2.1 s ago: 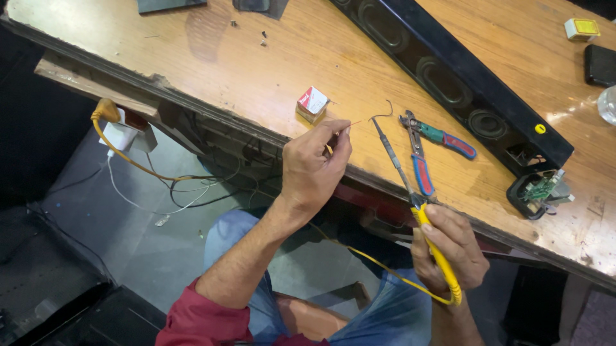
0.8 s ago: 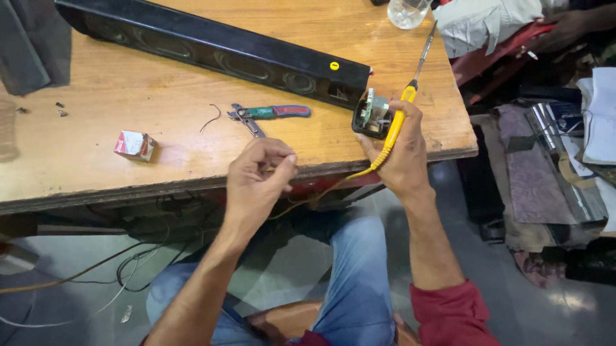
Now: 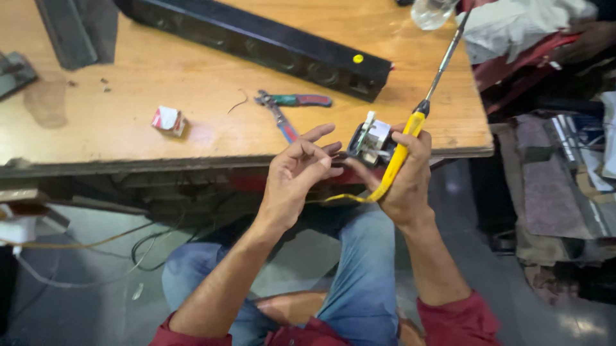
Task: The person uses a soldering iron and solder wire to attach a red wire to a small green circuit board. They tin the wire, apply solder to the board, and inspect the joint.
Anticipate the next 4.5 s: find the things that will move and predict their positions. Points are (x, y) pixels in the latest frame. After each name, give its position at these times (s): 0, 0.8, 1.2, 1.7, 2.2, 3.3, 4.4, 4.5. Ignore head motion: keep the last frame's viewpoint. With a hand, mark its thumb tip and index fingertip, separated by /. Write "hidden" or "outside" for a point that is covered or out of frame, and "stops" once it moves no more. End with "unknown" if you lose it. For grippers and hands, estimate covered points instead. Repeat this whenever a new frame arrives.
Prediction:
yellow soldering iron: (416, 122) (350, 167) (356, 182) (351, 191) (347, 138) (324, 130) stops
green circuit board on black end cap: (372, 142) (292, 182) (291, 188) (290, 194) (306, 168) (300, 162) (290, 170) (282, 168)
short red wire: hidden (286, 198) (283, 207) (285, 209) (288, 211) (285, 190) (291, 201) (285, 200)
left hand: (327, 160)/(327, 159) (279, 203)/(277, 201) (275, 211)/(276, 208) (270, 211)/(271, 209) (279, 215)/(277, 211) (274, 191)/(274, 192) (284, 207)/(282, 204) (280, 207)/(277, 202)
right hand: (351, 162)/(397, 135) (305, 212)/(337, 187) (295, 221)/(341, 201) (295, 224)/(335, 208) (347, 181)/(357, 152) (343, 154)/(333, 142) (329, 153)/(332, 144) (330, 159)/(335, 145)

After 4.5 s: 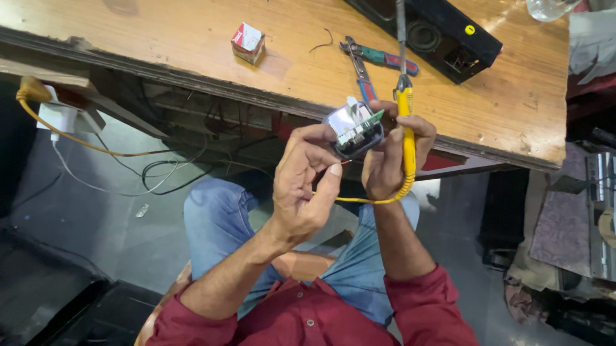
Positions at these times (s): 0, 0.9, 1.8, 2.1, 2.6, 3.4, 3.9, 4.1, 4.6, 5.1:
yellow soldering iron: (404, 100) (394, 94) (377, 58) (383, 58) (400, 63) (372, 68) (373, 66) (370, 67) (366, 64) (365, 65)
green circuit board on black end cap: (355, 129) (349, 106) (343, 78) (339, 77) (345, 78) (340, 79) (342, 79) (342, 74) (338, 70) (337, 68)
short red wire: (345, 162) (329, 132) (313, 87) (298, 79) hidden hidden (316, 103) (320, 95) (318, 86) (310, 85)
left hand: (336, 168)/(336, 162) (318, 137)/(316, 131) (336, 96)/(333, 85) (321, 90)/(319, 80) (318, 82)/(317, 77) (322, 80)/(324, 76) (309, 112)/(307, 107) (315, 106)/(313, 102) (312, 96)/(309, 98) (310, 94)/(306, 96)
right hand: (395, 133)/(404, 120) (330, 135)/(380, 112) (342, 113)/(371, 76) (348, 112)/(377, 77) (364, 111)/(387, 76) (339, 102)/(358, 86) (339, 100)/(357, 83) (337, 99)/(354, 82) (332, 96)/(348, 77) (332, 98)/(346, 76)

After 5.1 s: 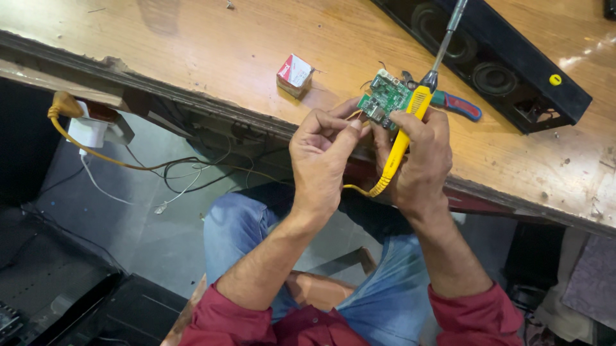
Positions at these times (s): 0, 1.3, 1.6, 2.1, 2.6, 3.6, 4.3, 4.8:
yellow soldering iron: (420, 100) (425, 102) (431, 108) (598, 167) (517, 175) (486, 167) (481, 170) (481, 170)
green circuit board on black end cap: (387, 100) (389, 99) (390, 101) (396, 107) (399, 105) (402, 97) stops
short red wire: (355, 114) (357, 113) (360, 113) (370, 116) (373, 114) (376, 109) stops
left hand: (354, 123)/(349, 126) (360, 117)/(351, 124) (365, 120)/(356, 125) (370, 124)/(360, 125) (374, 121)/(363, 124) (377, 115)/(367, 119) (381, 112)/(370, 115) (381, 112)/(372, 115)
right hand: (376, 129)/(398, 112) (380, 131)/(402, 115) (391, 134)/(407, 120) (557, 209)/(585, 172) (526, 197)/(543, 183) (494, 177)/(502, 163) (484, 182)/(486, 172) (484, 183)/(487, 174)

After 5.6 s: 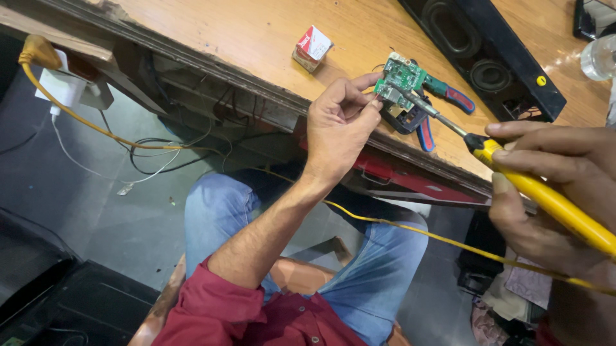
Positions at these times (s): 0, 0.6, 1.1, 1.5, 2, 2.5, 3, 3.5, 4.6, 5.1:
yellow soldering iron: (493, 155) (480, 156) (475, 156) (474, 156) (490, 157) (481, 157) (508, 160) (497, 160) (479, 162) (477, 162)
right hand: (492, 166)/(503, 150) (482, 172)/(489, 162) (478, 170)/(485, 159) (479, 170)/(484, 157) (494, 173)/(506, 154) (479, 171)/(490, 161) (518, 174)/(528, 160) (514, 176)/(524, 165) (484, 177)/(501, 164) (481, 176)/(496, 163)

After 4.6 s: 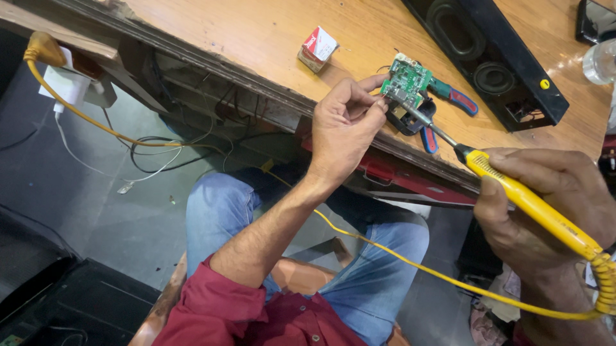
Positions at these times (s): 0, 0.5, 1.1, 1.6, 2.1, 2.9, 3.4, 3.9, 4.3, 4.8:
yellow soldering iron: (480, 164) (478, 165) (463, 175) (463, 175) (448, 183) (443, 187) (449, 185) (442, 187) (480, 179) (471, 173)
right hand: (485, 180)/(502, 167) (482, 178)/(498, 165) (459, 188)/(474, 170) (459, 191)/(474, 168) (443, 198)/(458, 181) (436, 199)/(448, 187) (443, 195)/(458, 182) (436, 199)/(447, 185) (487, 186)/(496, 172) (478, 185)/(485, 173)

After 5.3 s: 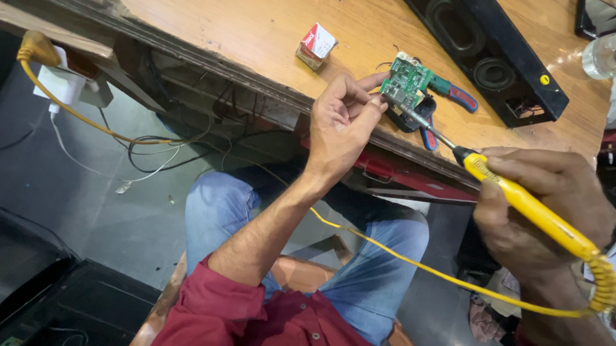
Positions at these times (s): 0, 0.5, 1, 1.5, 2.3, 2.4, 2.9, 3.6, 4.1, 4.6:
yellow soldering iron: (478, 166) (486, 172) (518, 194) (525, 232) (459, 194) stops
right hand: (489, 181)/(498, 173) (498, 189)/(504, 176) (548, 209)/(548, 200) (546, 246)/(526, 231) (464, 200)/(475, 195) (462, 199)/(473, 194) (461, 194)/(478, 187) (460, 194)/(475, 189) (465, 196)/(479, 191) (466, 195)/(478, 190)

